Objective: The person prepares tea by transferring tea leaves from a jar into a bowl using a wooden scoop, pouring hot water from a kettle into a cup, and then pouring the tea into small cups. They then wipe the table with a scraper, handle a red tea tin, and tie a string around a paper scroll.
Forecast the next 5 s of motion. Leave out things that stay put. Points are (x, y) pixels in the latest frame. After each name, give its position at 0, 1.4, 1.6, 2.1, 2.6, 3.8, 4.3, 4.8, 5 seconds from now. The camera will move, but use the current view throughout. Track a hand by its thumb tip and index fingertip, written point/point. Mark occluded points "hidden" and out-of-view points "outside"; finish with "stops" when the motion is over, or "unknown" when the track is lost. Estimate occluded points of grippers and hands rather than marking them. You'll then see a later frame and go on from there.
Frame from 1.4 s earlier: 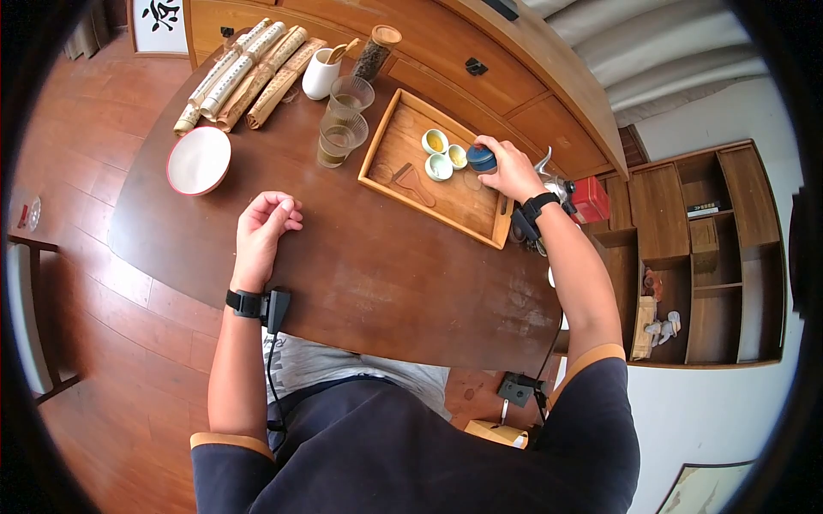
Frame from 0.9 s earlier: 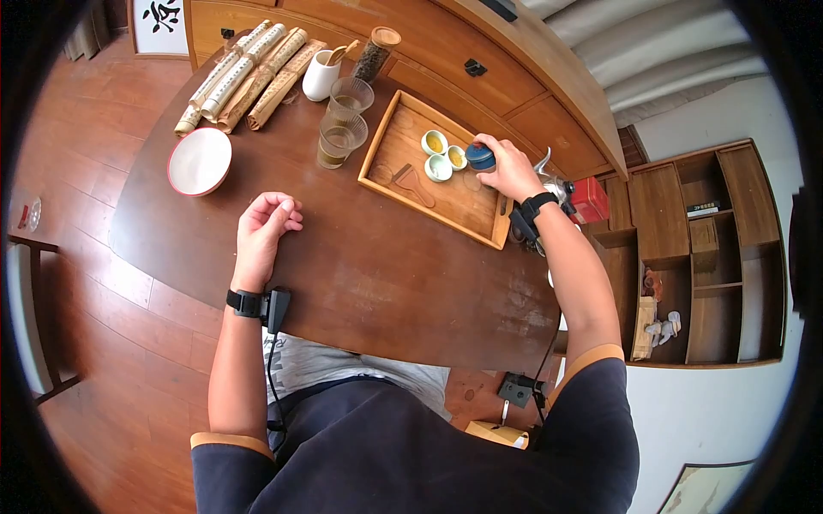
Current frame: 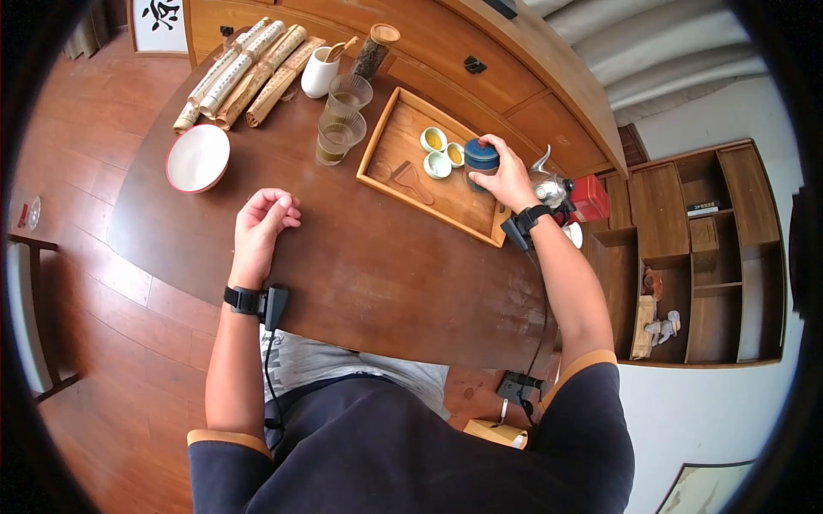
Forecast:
blue lidded teapot: (481, 159) (458, 163) (461, 162) (456, 165) (463, 165) (476, 165) (520, 167) (508, 160) (505, 159)
right hand: (475, 174)/(484, 139) (461, 183)/(453, 147) (464, 182)/(456, 146) (462, 186)/(453, 150) (468, 187)/(458, 148) (466, 179)/(487, 145) (510, 168)/(542, 157) (498, 163)/(540, 150) (496, 161)/(538, 153)

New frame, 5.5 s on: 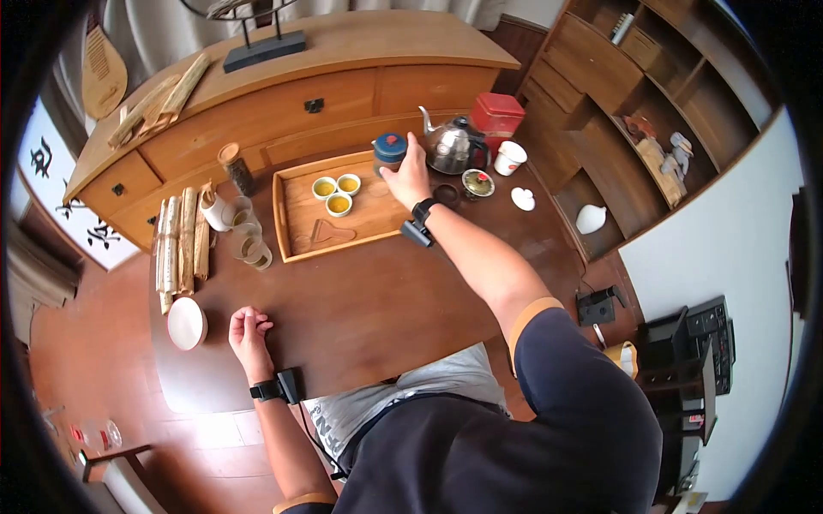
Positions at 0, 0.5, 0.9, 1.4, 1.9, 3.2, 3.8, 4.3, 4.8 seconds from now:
left hand: (248, 310)/(252, 309) (249, 309)/(253, 308) (252, 307)/(255, 308) (254, 305)/(258, 304) (255, 303)/(259, 305) (265, 307)/(270, 310) (260, 308)/(265, 310) (259, 312)/(263, 312) (260, 315)/(260, 310)
right hand: (385, 169)/(412, 135) (440, 318)/(435, 319) (449, 321)/(443, 320) (449, 320)/(443, 317) (450, 319)/(444, 315) (449, 321)/(443, 318) (423, 314)/(422, 319) (393, 316)/(394, 323) (403, 308)/(395, 307)

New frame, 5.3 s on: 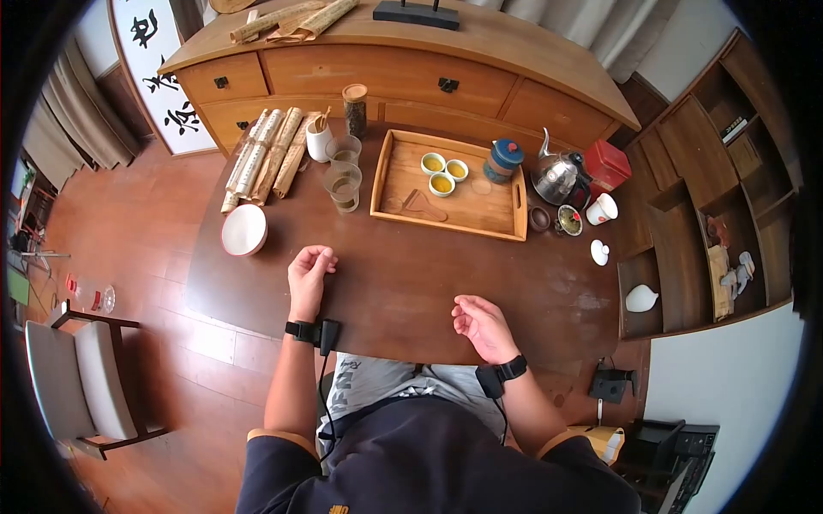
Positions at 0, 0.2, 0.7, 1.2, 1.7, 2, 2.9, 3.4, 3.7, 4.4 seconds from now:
clear plastic cup of tea: (343, 186) (343, 186) (343, 186) (343, 186) (343, 186) (344, 183) (466, 160) (504, 186) stops
right hand: (466, 302)/(458, 301) (466, 302)/(457, 302) (461, 303)/(454, 303) (390, 262)/(409, 223) (332, 203)/(372, 155) (328, 200)/(365, 158) (451, 166)/(491, 138) (498, 188)/(528, 170) (492, 193)/(526, 173) (490, 194)/(523, 174)

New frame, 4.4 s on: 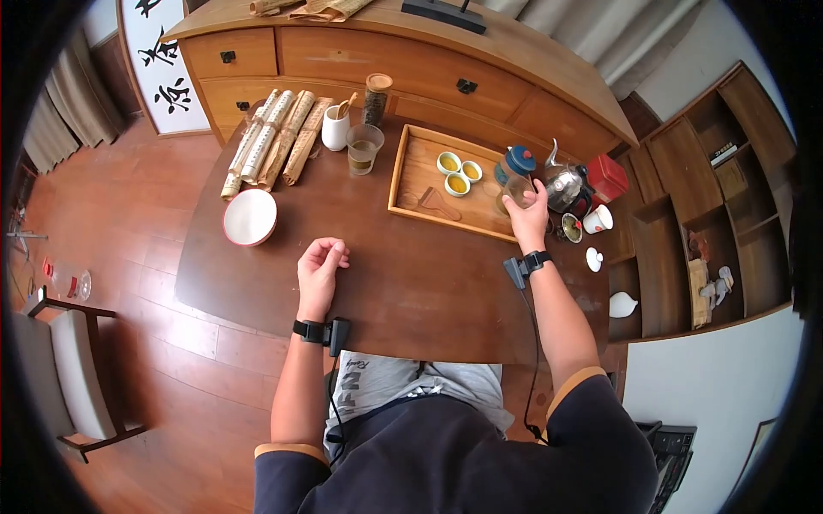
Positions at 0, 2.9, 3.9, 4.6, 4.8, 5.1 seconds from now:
clear plastic cup of tea: (516, 195) (363, 177) stops
white bowl with red rim: (249, 217) (249, 217) (249, 217) (276, 223) (343, 241) (420, 254)
left hand: (340, 244)/(343, 244) (340, 244)/(343, 245) (245, 250)/(247, 252) (273, 244)/(264, 227) (333, 262)/(326, 242) (410, 267)/(404, 239)
right hand: (506, 198)/(538, 182) (365, 158)/(361, 112) (571, 338)/(583, 338) (591, 352)/(573, 358) (601, 353)/(590, 353) (574, 305)/(574, 295)

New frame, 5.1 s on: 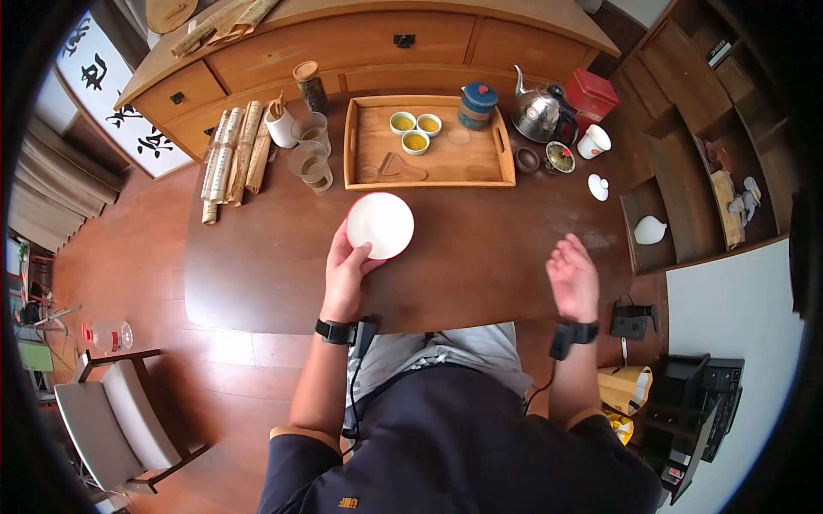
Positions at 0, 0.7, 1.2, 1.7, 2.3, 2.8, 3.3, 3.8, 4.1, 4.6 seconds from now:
white bowl with red rim: (381, 226) (396, 240) (372, 232) (387, 237) (393, 238) stops
glass jar of tea leaves: (312, 91) (312, 91) (312, 91) (312, 94) (324, 72) (384, 199) (376, 221) (357, 226) (312, 240) (227, 293)
round wooden jar lid: (305, 69) (305, 69) (305, 69) (304, 71) (329, 40) (391, 170) (381, 204) (353, 202) (317, 186) (257, 230)
left hand: (367, 243)/(358, 216) (381, 257)/(374, 223) (359, 250)/(347, 224) (367, 254)/(360, 227) (350, 249)/(342, 232) (408, 220)/(358, 162) (396, 242)/(362, 195) (373, 250)/(343, 202) (324, 254)/(291, 221) (234, 290)/(209, 282)
right hand: (569, 246)/(569, 235) (428, 223)/(419, 216) (336, 93)/(351, 75) (297, 90)/(310, 54) (319, 61)/(323, 28) (388, 212)/(369, 157) (385, 237)/(363, 182) (368, 228)/(331, 182) (311, 210)/(303, 180) (251, 244)/(251, 220)

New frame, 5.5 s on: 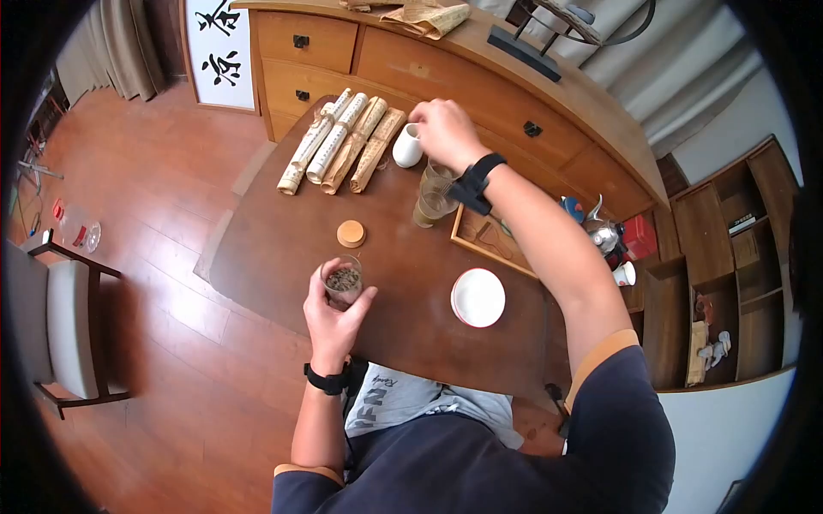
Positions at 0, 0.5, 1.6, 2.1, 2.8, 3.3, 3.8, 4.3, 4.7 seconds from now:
glass jar of tea leaves: (342, 281) (379, 281) (426, 294) (448, 294) (478, 295) (485, 293) (481, 292) (479, 290) (474, 288)
wooden tea scoop: (424, 127) (422, 127) (516, 222) (548, 306) (539, 304) (528, 303) (520, 301) stops
left hand: (371, 290)/(339, 261) (402, 292)/(376, 262) (438, 308)/(427, 270) (450, 305)/(451, 273) (474, 307)/(487, 276) (481, 307)/(491, 274) (477, 306)/(486, 274) (477, 305)/(484, 272) (473, 304)/(477, 270)
right hand: (420, 126)/(415, 122) (430, 127)/(427, 123) (558, 239)/(553, 235) (574, 318)/(573, 311) (555, 317)/(558, 311) (550, 307)/(544, 303) (544, 303)/(538, 301) stops

